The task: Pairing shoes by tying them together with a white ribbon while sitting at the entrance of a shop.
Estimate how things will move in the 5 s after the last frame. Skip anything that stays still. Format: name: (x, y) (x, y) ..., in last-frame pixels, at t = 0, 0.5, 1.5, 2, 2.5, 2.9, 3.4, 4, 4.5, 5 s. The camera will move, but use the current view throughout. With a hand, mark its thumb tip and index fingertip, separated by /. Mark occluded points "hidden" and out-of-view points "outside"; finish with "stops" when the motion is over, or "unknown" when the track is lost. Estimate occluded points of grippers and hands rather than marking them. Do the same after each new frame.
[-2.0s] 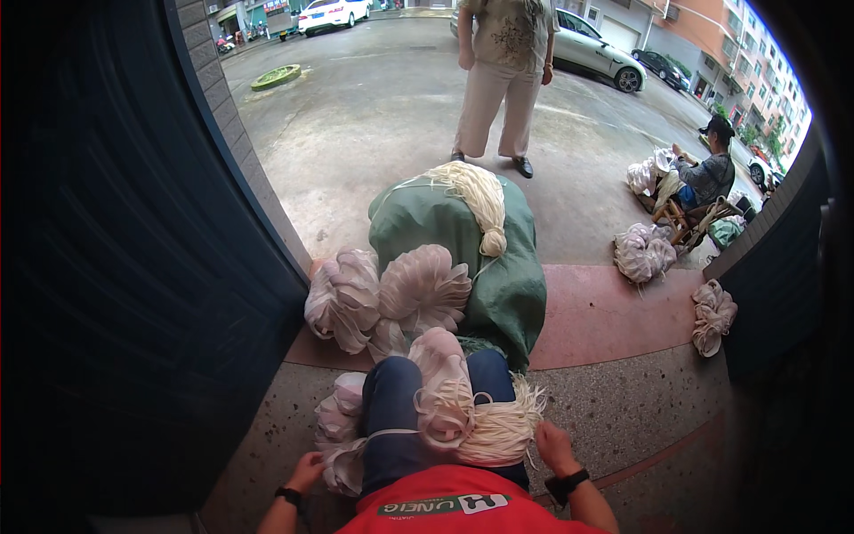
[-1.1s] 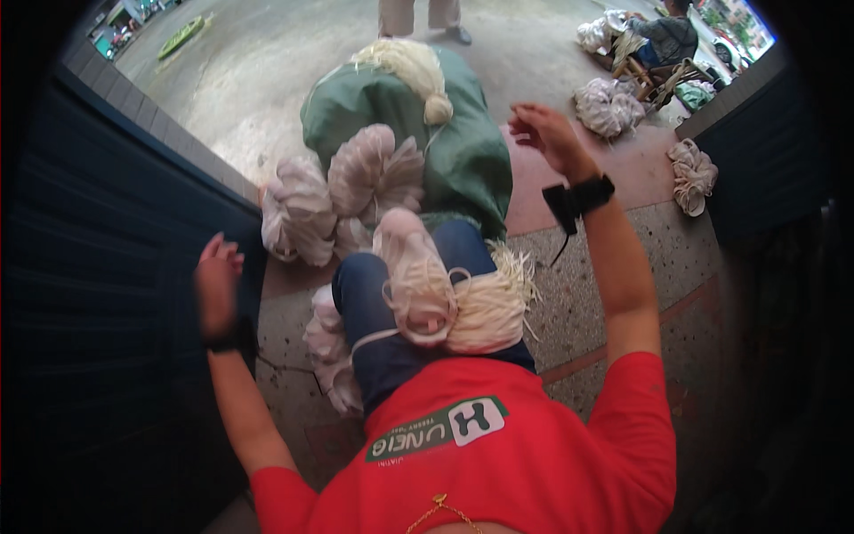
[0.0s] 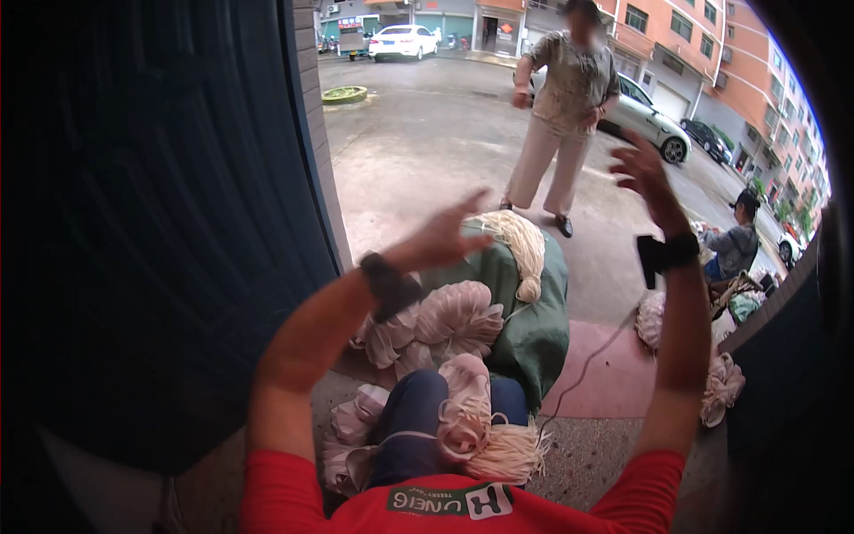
pink shoe upper with cream lacing: (464, 406) (464, 406) (464, 406) (464, 406) (464, 406) (464, 406) (463, 399) (478, 394) stops
pink mesh shoe upper: hidden hidden hidden hidden hidden hidden hidden (382, 401) (411, 393) (440, 398)
bundle of pink shoe uppers: (352, 438) (352, 438) (352, 438) (352, 438) (352, 438) (352, 438) (355, 437) (356, 434) (365, 420) (363, 403)
left hand: (487, 242)/(484, 191) (392, 407)/(400, 394) (281, 355)/(268, 328) (324, 339)/(318, 313) (274, 363)/(268, 343) (298, 421)/(296, 403) (361, 464)/(353, 463) (354, 366)/(352, 360) (373, 422)/(381, 428) (345, 395)/(336, 410)
right hand: (621, 152)/(619, 133) (632, 365)/(629, 363) unknown

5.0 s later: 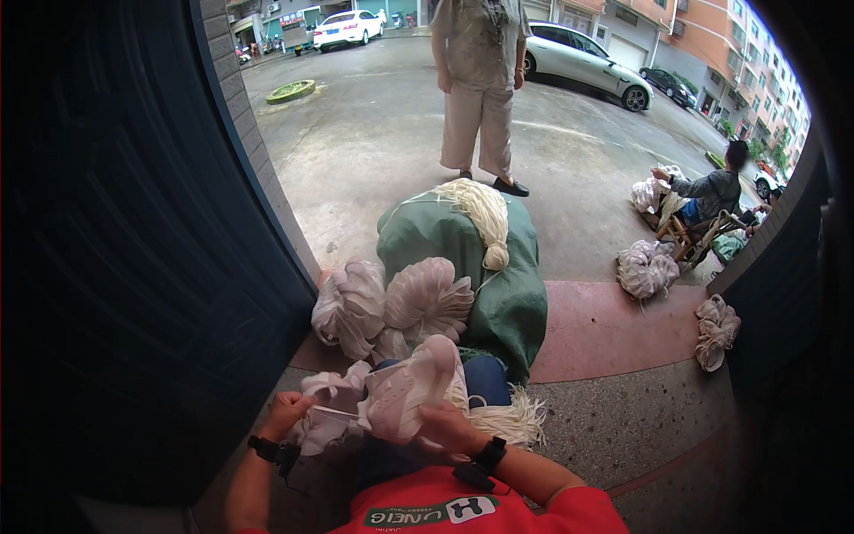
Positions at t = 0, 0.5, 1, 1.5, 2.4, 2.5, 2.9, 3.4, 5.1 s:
pink mesh shoe upper: (407, 391) (461, 381) (444, 381) (434, 392) (435, 389) (433, 390) (433, 394) (435, 395) (435, 387)
bundle of pink shoe uppers: (331, 407) (354, 399) stops
left hand: (313, 401)/(308, 418) (405, 410)/(401, 402) (427, 422)/(434, 410) (417, 442)/(422, 433) (427, 420)/(419, 409) (422, 413)/(409, 406) (422, 427)/(410, 423) (422, 435)/(411, 426) (481, 427)/(477, 426)
right hand: (419, 410)/(404, 404) (492, 372)/(474, 366) (491, 379)/(472, 379) (465, 418)/(441, 432) (457, 411)/(461, 391) (455, 415)/(460, 395) (451, 428)/(455, 406) (468, 425)/(469, 416) (489, 430)/(495, 430)

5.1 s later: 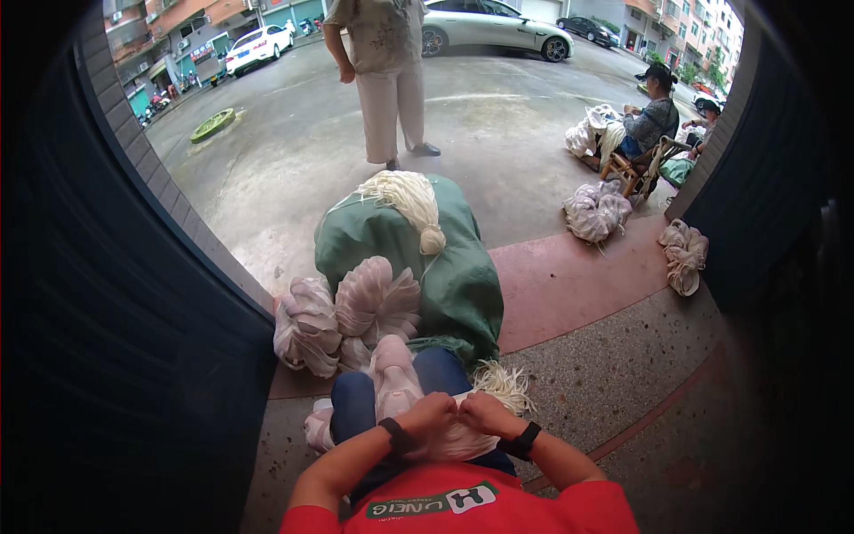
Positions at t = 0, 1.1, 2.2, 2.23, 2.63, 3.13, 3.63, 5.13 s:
flat cream shoelace: (460, 402) (459, 384) (409, 382) (408, 384) (413, 383) (412, 385) (411, 384) (395, 392)
left hand: (451, 416)/(448, 415) (415, 403)/(419, 406) (391, 393)/(387, 390) (394, 393)/(390, 389) (405, 390)/(398, 385) (405, 387)/(398, 385) (404, 385)/(398, 384) (142, 414)/(142, 411)
right hand: (460, 417)/(467, 415) (509, 371)/(508, 364) (422, 385)/(421, 387) (422, 384)/(421, 386) (426, 383)/(426, 386) (421, 386)/(421, 385) (418, 384)/(418, 385) (552, 365)/(549, 368)

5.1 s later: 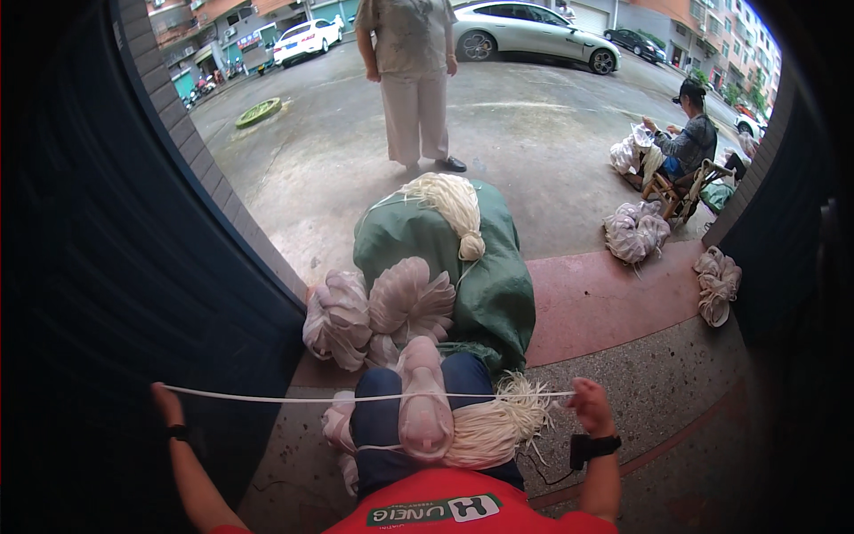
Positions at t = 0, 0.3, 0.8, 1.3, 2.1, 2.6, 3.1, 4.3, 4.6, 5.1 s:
flat cream shoelace: (423, 395) (420, 396) (433, 389) (442, 385) (442, 390) (433, 389) (419, 389) (426, 390) stops
left hand: (166, 384)/(167, 382) (114, 385)/(119, 383) (404, 392)/(406, 390) (439, 390)/(441, 391) (437, 398)/(439, 393) (426, 408)/(424, 405) (406, 400)/(405, 399) (419, 403)/(415, 400) (417, 403)/(417, 398) (448, 419)/(449, 414)
right hand: (580, 387)/(577, 389) (678, 372)/(677, 366) (501, 384)/(495, 382) (457, 393)/(457, 395) (450, 401)/(454, 395) (440, 415)/(435, 407) (427, 393)/(435, 387) (425, 400)/(433, 402) (426, 402)/(431, 402) (465, 412)/(466, 418)

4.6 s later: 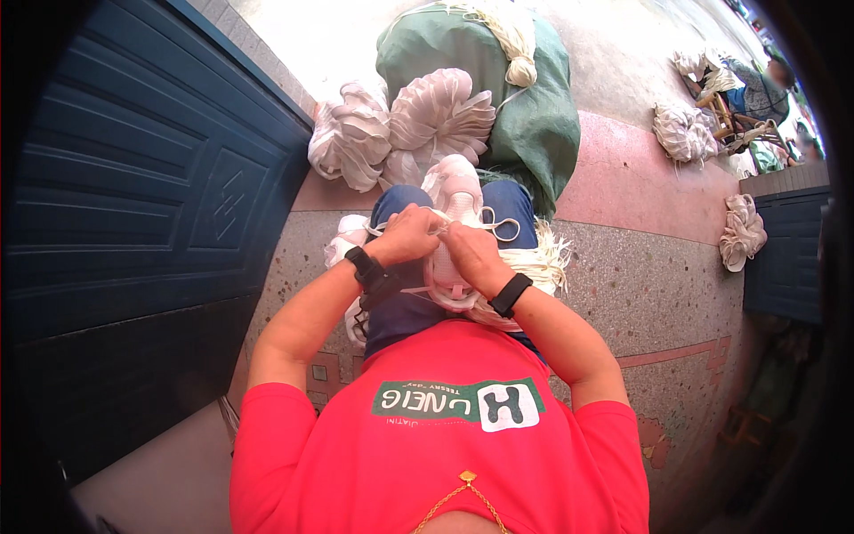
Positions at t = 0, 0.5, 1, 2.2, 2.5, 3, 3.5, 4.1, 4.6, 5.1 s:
flat cream shoelace: (451, 223) (461, 224) (469, 211) (552, 238) (549, 222) (551, 206) (544, 202) (526, 192) (555, 214) (512, 205)
left hand: (438, 239)/(438, 233) (480, 269)/(482, 263) (469, 218)/(470, 222) (457, 199)/(467, 181) (477, 222)/(485, 212) (479, 229)/(492, 215) (480, 231)/(498, 209) (487, 226)/(500, 199) (475, 204)/(488, 187) (451, 200)/(453, 191)
right hand: (447, 239)/(454, 239) (500, 262)/(498, 270) (477, 214)/(459, 207) unknown

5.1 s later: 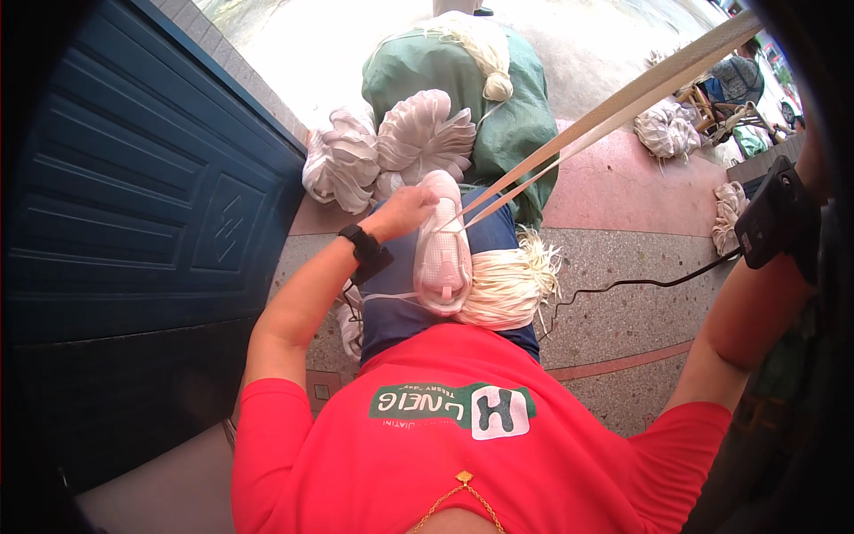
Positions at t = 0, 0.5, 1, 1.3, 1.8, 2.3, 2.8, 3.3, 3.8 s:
flat cream shoelace: (483, 204) (446, 222) (436, 244) (444, 239) (440, 236) (443, 235) (441, 236) (445, 241) (454, 229)
left hand: (433, 209)/(435, 202) (358, 143)/(357, 162) (217, 214)/(222, 212) (413, 242)/(414, 238) (403, 246)/(405, 239) (422, 245)/(419, 244) (431, 254)/(419, 249) (424, 252)/(424, 247) (448, 227)/(443, 226)

